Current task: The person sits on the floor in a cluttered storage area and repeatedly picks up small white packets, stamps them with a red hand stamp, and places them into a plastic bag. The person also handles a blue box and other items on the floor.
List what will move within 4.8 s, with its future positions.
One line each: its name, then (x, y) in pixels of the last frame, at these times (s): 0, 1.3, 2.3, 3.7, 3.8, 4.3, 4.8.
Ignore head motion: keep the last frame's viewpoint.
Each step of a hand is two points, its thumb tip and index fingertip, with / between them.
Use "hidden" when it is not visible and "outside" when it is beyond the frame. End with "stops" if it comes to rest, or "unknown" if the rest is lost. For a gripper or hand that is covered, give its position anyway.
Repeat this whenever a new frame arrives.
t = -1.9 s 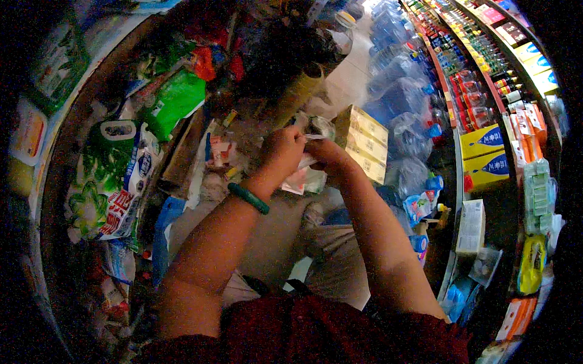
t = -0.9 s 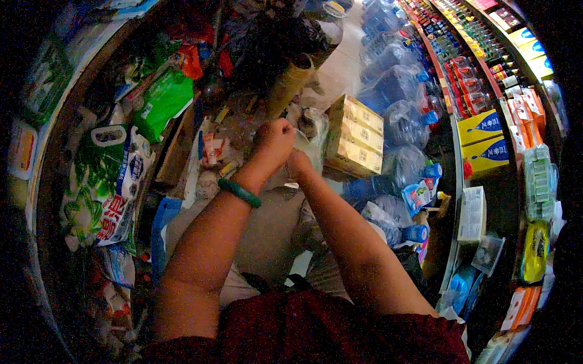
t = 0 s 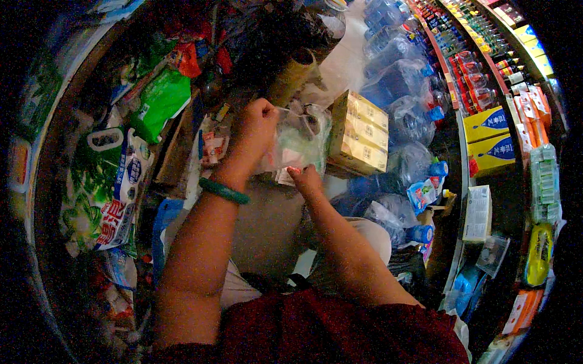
clear plastic bag of red-and-white packets: (286, 141) (285, 144) (289, 157) (291, 162) (287, 166) (287, 144) (296, 156)
white packet with red print: (288, 175) (333, 143) (289, 162) (288, 172) hidden hidden hidden
left hand: (274, 111)/(271, 114) (277, 112)/(275, 115) (290, 136)/(286, 137) (294, 134)/(292, 134) (292, 132)/(290, 133) (320, 133)/(315, 134) (338, 193)/(335, 185)
right hand: (290, 170)/(305, 174) (340, 139)/(340, 126) (283, 152)/(280, 148) (288, 163)/(296, 160) (295, 161)/(302, 150) (323, 161)/(326, 158) (336, 169)/(335, 173)

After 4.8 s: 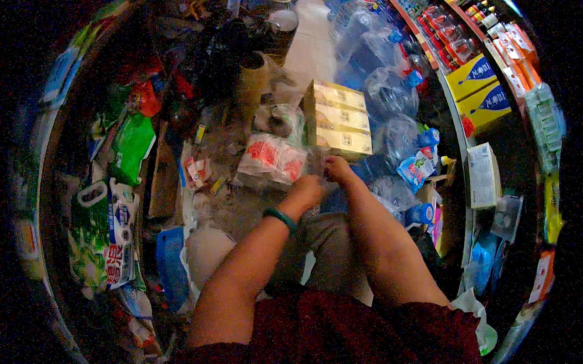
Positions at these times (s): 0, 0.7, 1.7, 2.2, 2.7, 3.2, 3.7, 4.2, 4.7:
clear plastic bag of red-and-white packets: (275, 161) (276, 164) (289, 173) (287, 166) (285, 169) (281, 170) (283, 170) (280, 170) (277, 172)
left hand: (323, 189)/(320, 181) (279, 197)/(282, 170) (312, 208)/(316, 193) (307, 201)/(300, 191) (302, 198)/(301, 197) (302, 195)/(300, 196) (301, 198)/(300, 195) (299, 201)/(297, 197) (298, 213)/(294, 205)
right hand: (320, 164)/(321, 168) (310, 173)/(309, 175) (320, 181)/(320, 182) (323, 173)/(320, 176) (320, 174)/(315, 175) (312, 181)/(309, 179) (330, 172)/(341, 169) (304, 167)/(305, 172) (301, 174)/(299, 173)

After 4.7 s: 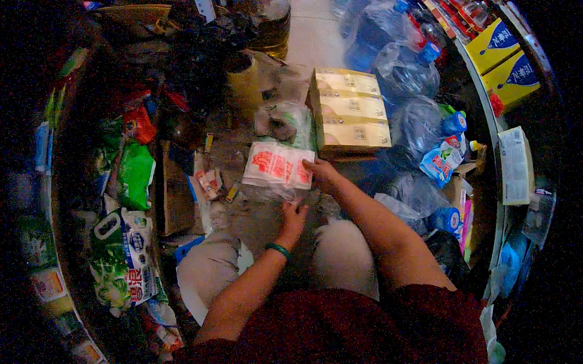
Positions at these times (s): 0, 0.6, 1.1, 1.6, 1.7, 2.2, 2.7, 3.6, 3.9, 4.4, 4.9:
clear plastic bag of red-and-white packets: (280, 167) (294, 171) (284, 161) (242, 134) (241, 134) (241, 159) (243, 161) (223, 126) (95, 104) (64, 139) (66, 155)
blue sachet strips: (43, 147) (43, 147) (43, 147) (43, 147) (43, 147) (43, 149) (42, 172) (71, 273) (146, 307) (177, 296) (181, 304)
left hand: (305, 208)/(300, 200) (269, 172)/(262, 172) (257, 172)/(256, 169) (165, 160)/(188, 145) (131, 157)/(151, 141) (52, 143)/(69, 123) (61, 161)/(73, 144) (90, 247)/(88, 216) (154, 290)/(155, 262) (187, 293)/(186, 268) (187, 298)/(186, 273)
right hand: (304, 165)/(303, 164) (314, 177)/(312, 176) (311, 157)/(305, 151) (289, 132)/(273, 120) (296, 133)/(274, 121) (284, 153)/(266, 143) (280, 159)/(268, 144) (271, 123)/(254, 106) (83, 89)/(87, 82) (48, 143)/(45, 142) (49, 171)/(58, 140)

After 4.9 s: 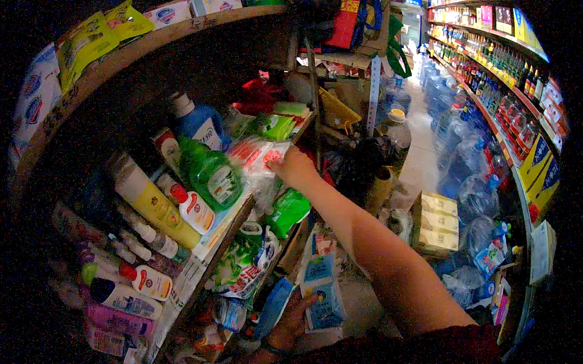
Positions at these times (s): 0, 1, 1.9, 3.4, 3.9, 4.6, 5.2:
blue sachet strips: (322, 291) (341, 254) (387, 249) hidden hidden (385, 247) (390, 249)
left hand: (316, 296)/(317, 282) (341, 261)/(340, 248) (373, 251)/(369, 245) (246, 186)/(245, 179) (266, 199)/(262, 191) (269, 203)/(259, 182) (328, 259)/(324, 241)
right hand: (268, 158)/(283, 149) (355, 242)/(353, 240) (393, 254)/(397, 244) (278, 136)/(279, 134) (285, 148)/(285, 140) (331, 178)/(327, 169) (404, 264)/(405, 254)

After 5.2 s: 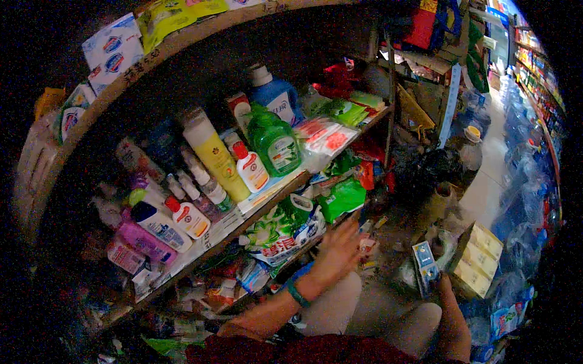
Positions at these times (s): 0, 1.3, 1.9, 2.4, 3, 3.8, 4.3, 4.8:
blue sachet strips: (424, 268) (429, 265) (413, 272) (357, 285) (330, 279) (374, 193) (344, 106) (346, 112)
left hand: (360, 252)/(362, 233) (372, 281)/(371, 275) (376, 284)/(370, 279) (360, 262)/(371, 249) (325, 247)/(335, 234) (361, 199)/(373, 187) (413, 248)/(413, 243) (426, 270)/(433, 262)
right hand: (432, 289)/(437, 280) (434, 287)/(435, 286) (432, 260)/(433, 249) (394, 289)/(401, 263) (358, 298)/(372, 267) (389, 188)/(394, 186) (353, 96)/(361, 97) (339, 103)/(338, 93)

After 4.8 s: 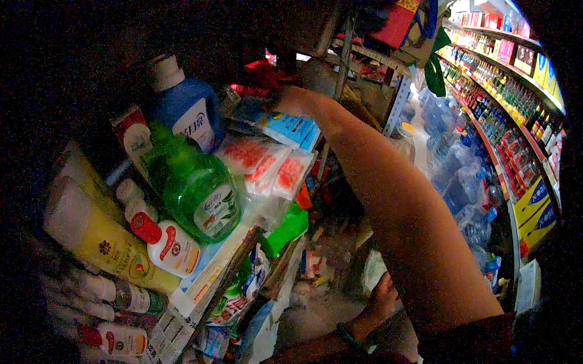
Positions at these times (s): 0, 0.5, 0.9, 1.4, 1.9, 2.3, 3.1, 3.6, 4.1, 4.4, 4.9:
blue sachet strips: (278, 125) (258, 127) (254, 120) (288, 137) stops
green-and-white packet: hidden hidden hidden (454, 358) (454, 358) (455, 353) (450, 356) (461, 362) (460, 331) (391, 318) (390, 303)
left hand: (398, 283)/(400, 272) (398, 278)/(398, 273) (391, 270)/(392, 266) (379, 265)/(378, 264) (354, 271)/(353, 268) (339, 269)/(338, 266) (341, 264)/(341, 262) (358, 269)/(355, 267) (379, 286)/(378, 282) (381, 294)/(383, 294) (371, 283)/(374, 281)
right hand: (262, 110)/(259, 97) (259, 138)/(250, 114) (282, 147)/(276, 122) (427, 317)/(424, 317) (422, 350)/(427, 347) (445, 354)/(453, 353) (456, 351)/(454, 353) (470, 363)/outside (475, 329)/(471, 329) (411, 305)/(408, 305) (393, 319)/(387, 312)

